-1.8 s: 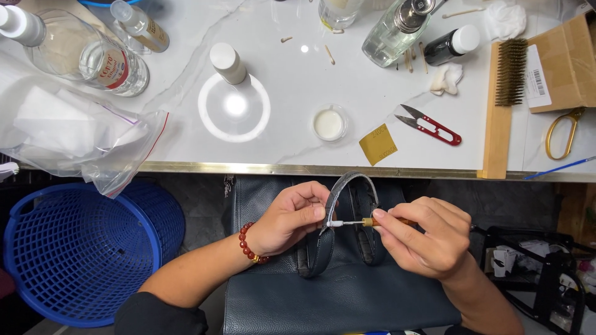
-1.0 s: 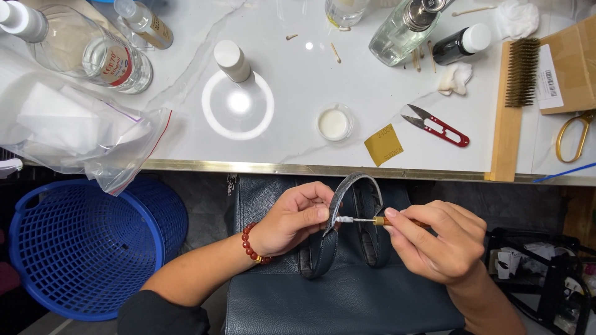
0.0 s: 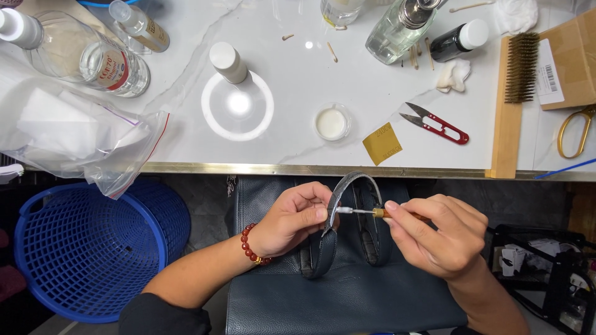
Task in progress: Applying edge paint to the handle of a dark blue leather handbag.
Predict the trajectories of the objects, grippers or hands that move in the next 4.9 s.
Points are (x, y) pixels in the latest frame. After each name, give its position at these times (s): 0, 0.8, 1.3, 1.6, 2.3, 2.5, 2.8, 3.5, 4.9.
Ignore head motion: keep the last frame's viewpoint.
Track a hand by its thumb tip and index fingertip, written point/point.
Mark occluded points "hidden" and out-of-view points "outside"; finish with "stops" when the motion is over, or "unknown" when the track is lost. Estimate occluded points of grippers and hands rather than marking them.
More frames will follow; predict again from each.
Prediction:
dark blue leather handbag: (339, 276) (341, 276) (343, 276) (342, 276) (343, 276) (344, 277) (344, 278) (348, 275) (344, 258)
wooden-handled edge paint applicator: (392, 214) (404, 204) (396, 207) (400, 200) (408, 190) (403, 191) (403, 194) (412, 188) (427, 214)
left hand: (324, 211)/(333, 207) (322, 214)/(330, 210) (323, 213)/(332, 211) (322, 212)/(330, 209) (321, 210)/(328, 207) (320, 211)/(329, 210) (320, 213)/(329, 210) (317, 237)/(326, 232) (336, 275)/(347, 246)
right hand: (386, 217)/(387, 207) (398, 202)/(401, 191) (390, 207)/(394, 196) (397, 196)/(402, 187) (404, 188)/(411, 177) (398, 191)/(403, 180) (398, 193)/(404, 183) (415, 191)/(414, 177) (419, 217)/(415, 200)

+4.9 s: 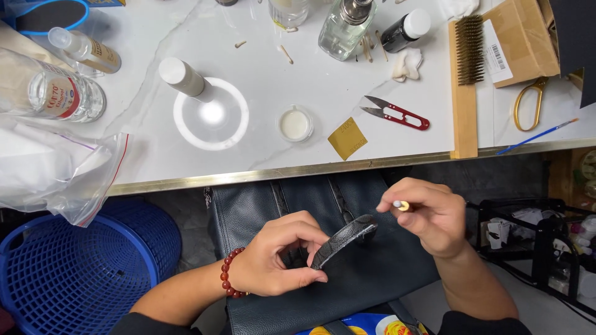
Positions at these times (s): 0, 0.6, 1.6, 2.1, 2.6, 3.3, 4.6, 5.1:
dark blue leather handbag: (328, 261) (328, 277) (316, 317) (312, 323) (322, 282) (320, 277) stops
wooden-handled edge paint applicator: (406, 207) (451, 227) outside (395, 205) (367, 209) (353, 218) (345, 234) (347, 230)
left hand: (322, 279)/(330, 249) (308, 276)/(315, 243) (278, 242)/(295, 205) (292, 245)/(307, 210) (305, 233)/(304, 194) (306, 237)/(306, 197) (304, 241)/(303, 199) (302, 242)/(302, 200)
right hand: (399, 211)/(393, 194) (433, 244)/(426, 229) outside (403, 205)/(390, 193) (371, 206)/(375, 198) (361, 214)/(359, 206) (357, 232)/(350, 224) (357, 229)/(351, 221)

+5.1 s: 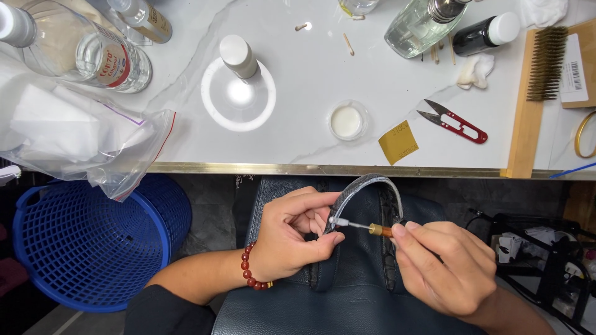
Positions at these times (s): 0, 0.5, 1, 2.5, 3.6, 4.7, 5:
dark blue leather handbag: (352, 279) (354, 279) (357, 281) (369, 270) (371, 265) stops
wooden-handled edge paint applicator: (390, 233) (394, 230) (413, 212) (506, 159) (493, 167) (496, 181) (495, 181)
left hand: (339, 238)/(344, 195) (340, 238)/(345, 196) (339, 236)/(345, 195) (343, 209)/(364, 177) stops
right hand: (400, 233)/(399, 224) (405, 229)/(405, 222) (423, 210)/(426, 202) (495, 173)/(503, 159) (487, 176)/(498, 162) (492, 192)/(499, 180) (494, 192)/(500, 180)

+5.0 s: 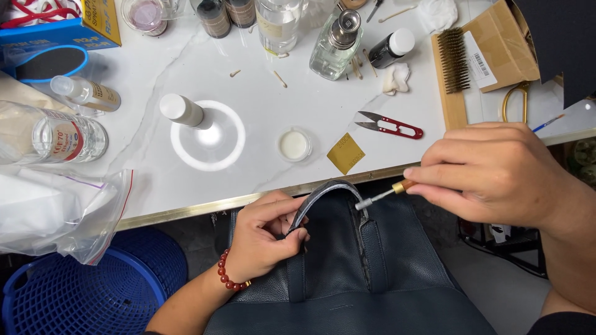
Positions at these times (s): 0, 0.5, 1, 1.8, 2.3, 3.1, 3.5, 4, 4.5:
dark blue leather handbag: (333, 279) (333, 282) (323, 281) (322, 276) (322, 277) (323, 274) (322, 277) (320, 283) (317, 280)
wooden-handled edge paint applicator: (414, 182) (406, 134) (323, 145) (327, 149) (317, 146) (323, 123) (328, 136) (340, 132) (339, 124)
left hand: (303, 233)/(311, 201) (300, 232)/(310, 199) (310, 247)/(320, 210) (306, 246)/(316, 210) (305, 245)/(315, 211) (305, 243)/(313, 209) (303, 244)/(311, 210) stops
right hand: (415, 192)/(418, 181) (406, 142)/(404, 128) (332, 150)/(324, 145) (325, 161)/(324, 143) (336, 151)/(320, 141) (321, 118)/(320, 110) (326, 133)/(331, 122) (346, 123)/(346, 118) (354, 121)/(352, 117)

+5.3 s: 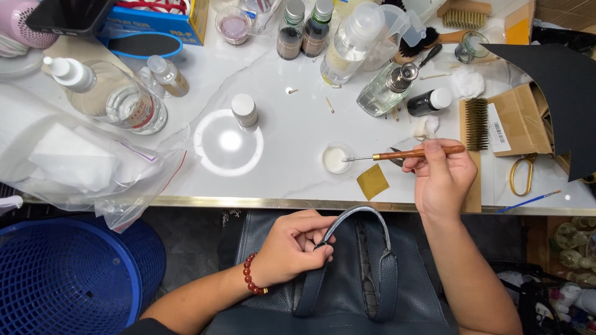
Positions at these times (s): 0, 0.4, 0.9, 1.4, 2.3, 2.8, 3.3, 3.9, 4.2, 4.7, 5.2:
dark blue leather handbag: (341, 288) (341, 287) (341, 291) (351, 292) (349, 289) (350, 292) stops
wooden-handled edge paint applicator: (403, 154) (401, 153) (407, 162) (456, 214) (460, 211) (465, 204) (468, 212) (468, 216) (466, 207) (469, 216) (469, 203)
right hand: (432, 141)/(430, 145) (426, 144)/(428, 144) (440, 150)/(431, 152) (509, 195)/(486, 202) (509, 195)/(487, 202) (520, 189)/(497, 195) (518, 196)/(495, 203) (517, 200)/(495, 207) (516, 193)/(496, 197) (520, 201)/(499, 205) (521, 189)/(501, 192)

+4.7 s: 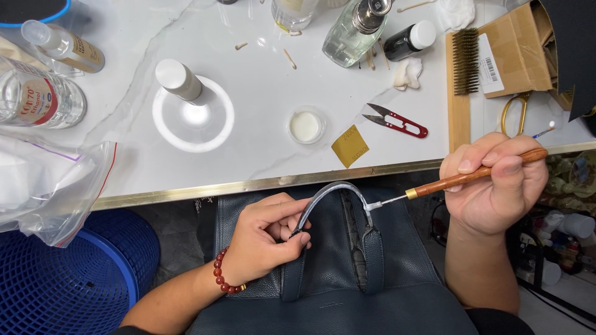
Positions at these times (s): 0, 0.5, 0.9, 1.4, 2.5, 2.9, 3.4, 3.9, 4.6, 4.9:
wooden-handled edge paint applicator: (456, 181) (456, 166) (462, 175) (456, 159) (440, 145) (451, 152) (449, 155) (455, 161) (461, 170) (460, 169)
right hand: (515, 160)/(490, 165) (517, 146)/(493, 151) (518, 151)/(497, 154) (510, 133)/(491, 137) (492, 113)/(470, 128) (502, 120)/(478, 132) (509, 125)/(483, 137) (511, 130)/(486, 139) (519, 142)/(493, 152) (517, 142)/(493, 146)

